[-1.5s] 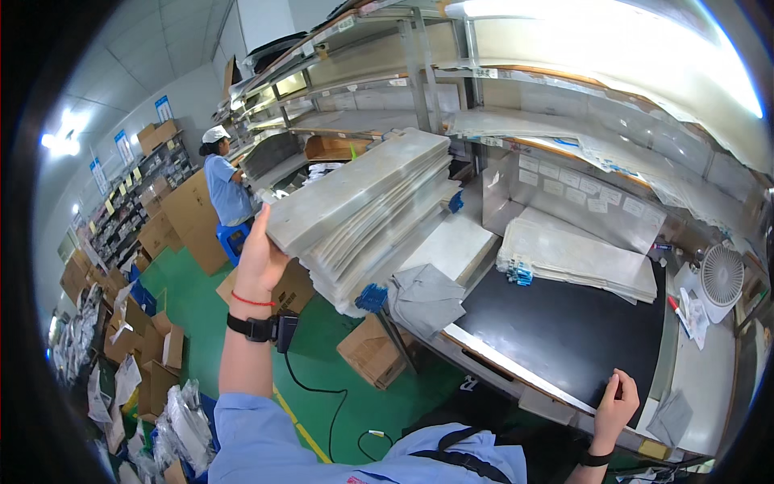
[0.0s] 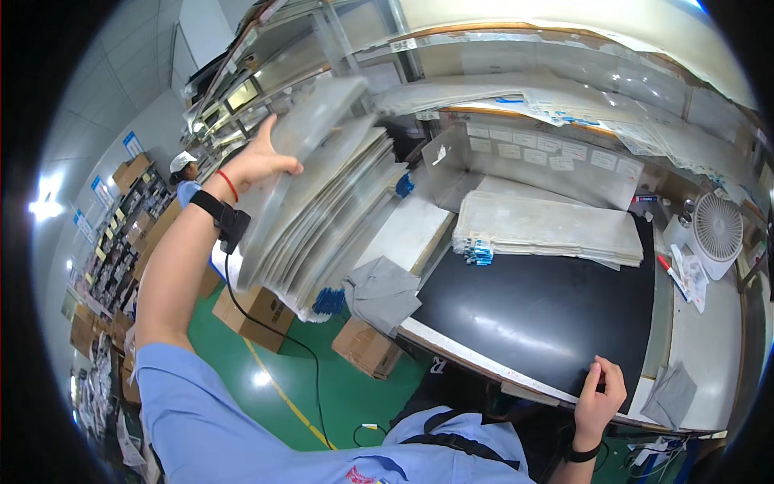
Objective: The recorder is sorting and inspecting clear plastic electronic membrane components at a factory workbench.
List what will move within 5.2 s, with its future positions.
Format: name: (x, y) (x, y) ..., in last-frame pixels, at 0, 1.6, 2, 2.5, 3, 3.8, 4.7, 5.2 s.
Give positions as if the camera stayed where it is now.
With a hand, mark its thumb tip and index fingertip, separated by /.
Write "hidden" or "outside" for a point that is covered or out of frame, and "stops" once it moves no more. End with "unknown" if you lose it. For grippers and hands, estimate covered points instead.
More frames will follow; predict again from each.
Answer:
bundle of clear plastic membrane sheets with blue tabs: (296, 151) (567, 383) (548, 375) (543, 383) (540, 392) stops
left hand: (293, 167)/(274, 118) (409, 331)/(430, 317) (445, 373)/(454, 418) (456, 389)/(463, 408) (461, 407)/(464, 420) (458, 404)/(473, 402) (457, 400)/(474, 400) (453, 407)/(469, 409)
right hand: (598, 368)/(598, 362) (682, 391)/(691, 375) (608, 451)/(619, 427) (514, 429)/(499, 428) (525, 427)/(523, 419) (535, 441)/(550, 420) (527, 442)/(541, 418) (526, 446)/(536, 420)

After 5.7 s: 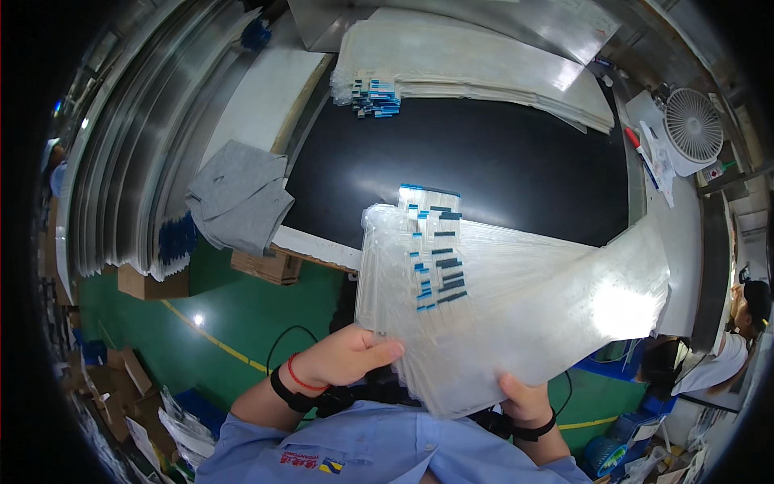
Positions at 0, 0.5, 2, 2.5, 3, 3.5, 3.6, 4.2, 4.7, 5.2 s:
left hand: (393, 348)/(409, 352) (384, 326)/(407, 321) (388, 345)/(409, 339) (390, 339)/(409, 346) (393, 344)/(414, 341) (391, 358)/(406, 358) (382, 330)/(403, 330) (381, 330)/(401, 332) (391, 352)/(411, 342) (385, 339)/(404, 331)
right hand: (503, 378)/(502, 334) (506, 376)/(506, 331) (518, 386)/(520, 341) (513, 382)/(511, 334) (506, 381)/(498, 335) (512, 389)/(505, 336) (502, 385)/(492, 336) (503, 388)/(489, 338) (507, 382)/(500, 335) (500, 381)/(495, 334)

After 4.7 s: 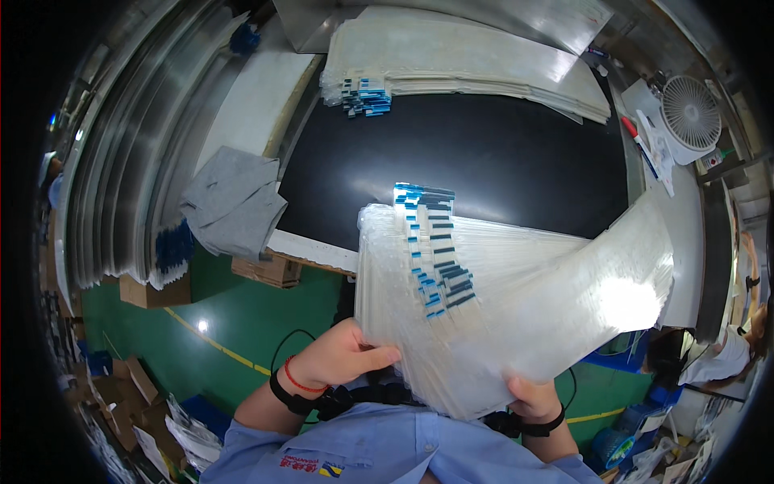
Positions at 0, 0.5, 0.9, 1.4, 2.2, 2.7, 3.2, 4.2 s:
left hand: (391, 352)/(411, 341) (384, 339)/(404, 331) (387, 342)/(407, 338) (381, 336)/(404, 334) (385, 342)/(402, 342) (381, 323)/(399, 321) (378, 329)/(401, 315) (390, 343)/(414, 326)
right hand: (510, 380)/(502, 332) (502, 378)/(497, 331) (509, 381)/(494, 332) (498, 380)/(484, 337) (511, 387)/(503, 336) (505, 382)/(491, 334) (509, 395)/(505, 339) (513, 393)/(497, 341)

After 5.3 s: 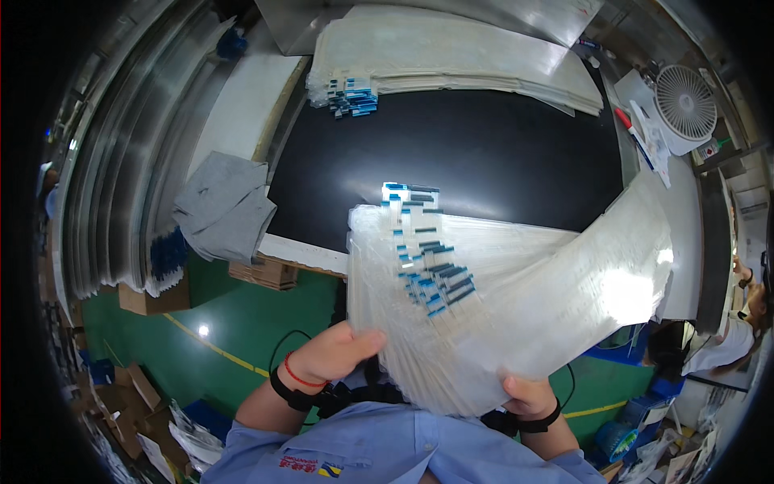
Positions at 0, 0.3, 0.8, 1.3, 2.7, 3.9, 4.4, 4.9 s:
left hand: (381, 337)/(403, 322) (370, 330)/(386, 318) (384, 349)/(403, 349) (358, 297)/(398, 306) (397, 356)/(415, 333) (399, 361)/(418, 337) (400, 361)/(418, 337) (390, 349)/(410, 339)

